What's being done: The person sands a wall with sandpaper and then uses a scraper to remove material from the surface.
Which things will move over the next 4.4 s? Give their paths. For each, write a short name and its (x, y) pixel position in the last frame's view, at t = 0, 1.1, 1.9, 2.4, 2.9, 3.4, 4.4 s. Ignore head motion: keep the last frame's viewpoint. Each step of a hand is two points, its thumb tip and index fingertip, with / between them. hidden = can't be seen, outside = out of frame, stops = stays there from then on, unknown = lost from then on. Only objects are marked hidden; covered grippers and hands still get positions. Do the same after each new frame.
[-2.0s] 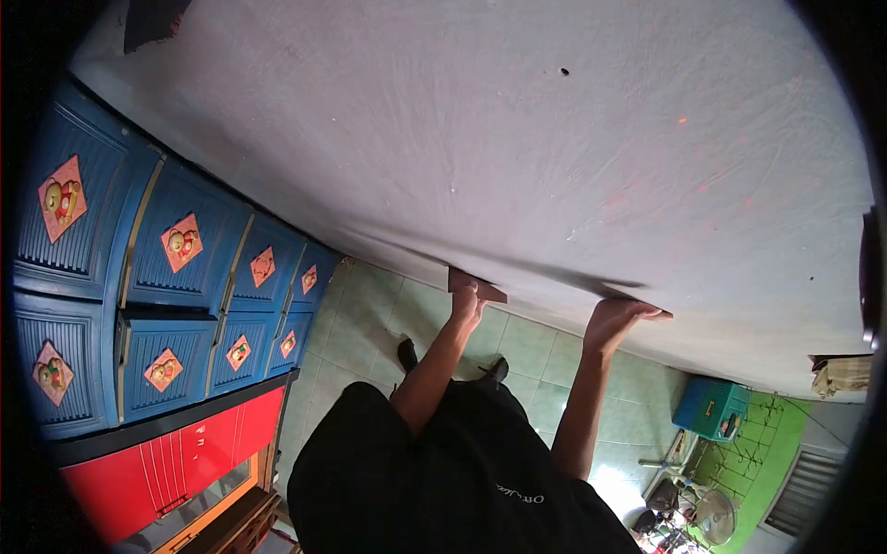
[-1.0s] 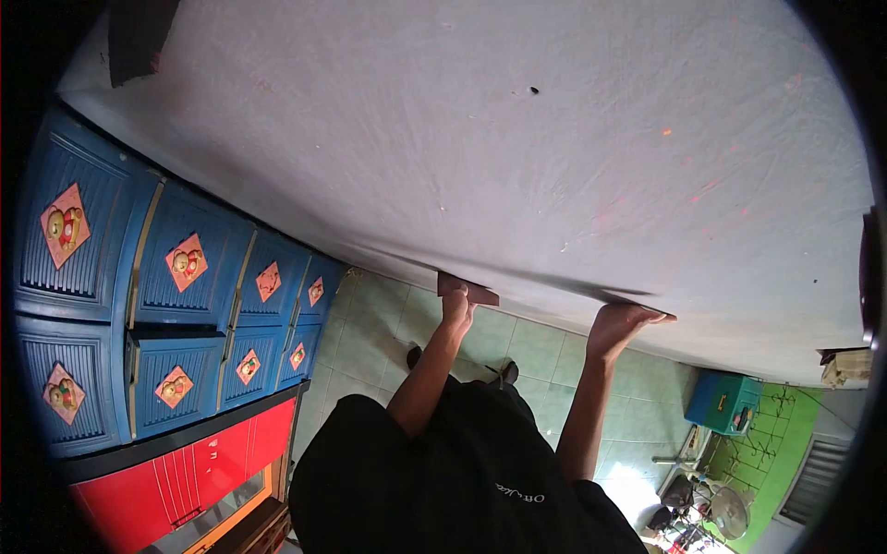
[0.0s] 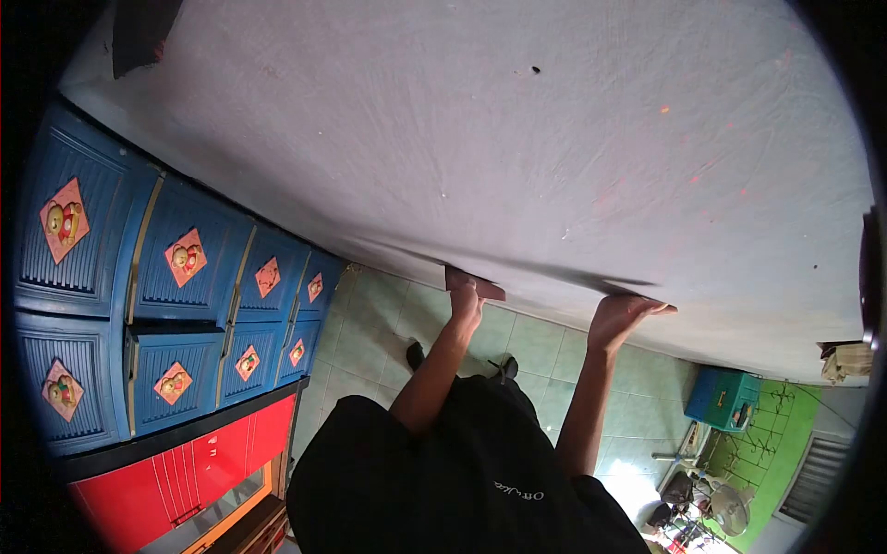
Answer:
reddish-brown sandpaper piece: (473, 284) (457, 277) stops
left hand: (469, 274)/(463, 259) (456, 258)/(446, 246) (453, 258)/(443, 250) (447, 258)/(433, 244) (453, 257)/(442, 244) (443, 250)/(432, 243) (449, 254)/(442, 249)

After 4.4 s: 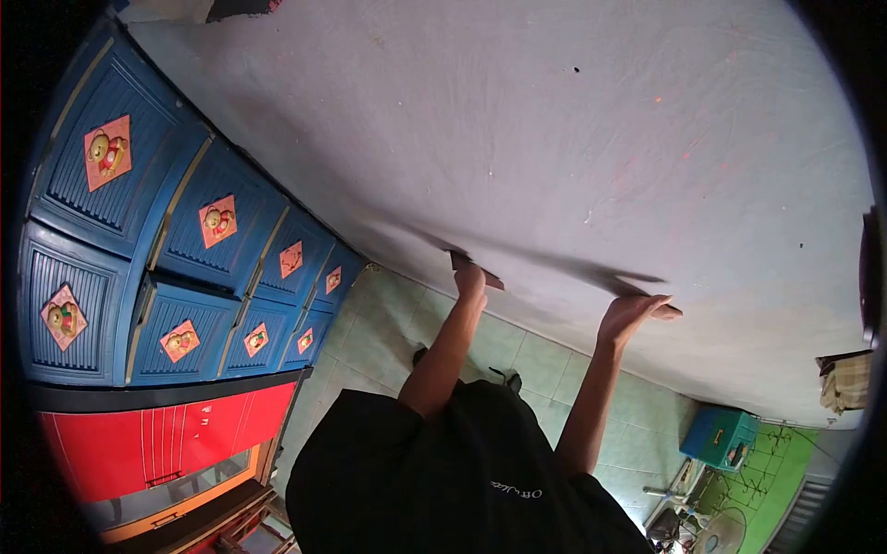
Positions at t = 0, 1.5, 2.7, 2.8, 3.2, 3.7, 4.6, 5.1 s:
reddish-brown sandpaper piece: (475, 270) (479, 271) (433, 267) (435, 264) (436, 269) (439, 269) (430, 269) (426, 265)
left hand: (474, 251)/(468, 248) (481, 263)/(458, 244) (433, 242)/(430, 237) (432, 240)/(433, 234) (433, 246)/(433, 242) (439, 255)/(438, 245) (434, 259)/(431, 245) (427, 250)/(422, 241)
right hand: (664, 295)/(674, 307) (665, 298)/(676, 306) (601, 259)/(632, 261) (586, 246)/(617, 246) (595, 258)/(605, 256) (585, 242)/(644, 264) unknown

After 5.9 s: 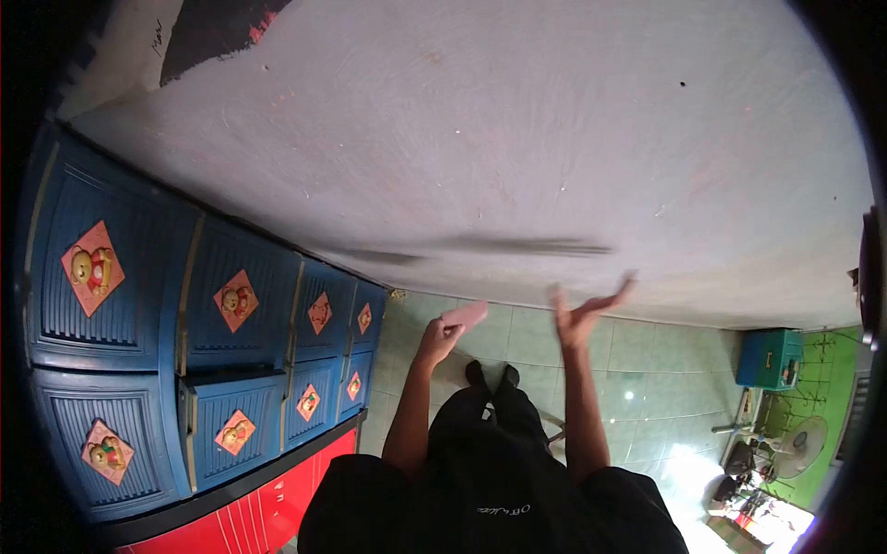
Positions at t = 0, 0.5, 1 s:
reddish-brown sandpaper piece: (464, 317) (444, 352) (439, 310)
left hand: (460, 322)/(455, 314) (433, 350)/(441, 341) (290, 236)/(295, 228)
right hand: (553, 290)/(619, 275) (438, 365)/(437, 354) (448, 301)/(441, 296)

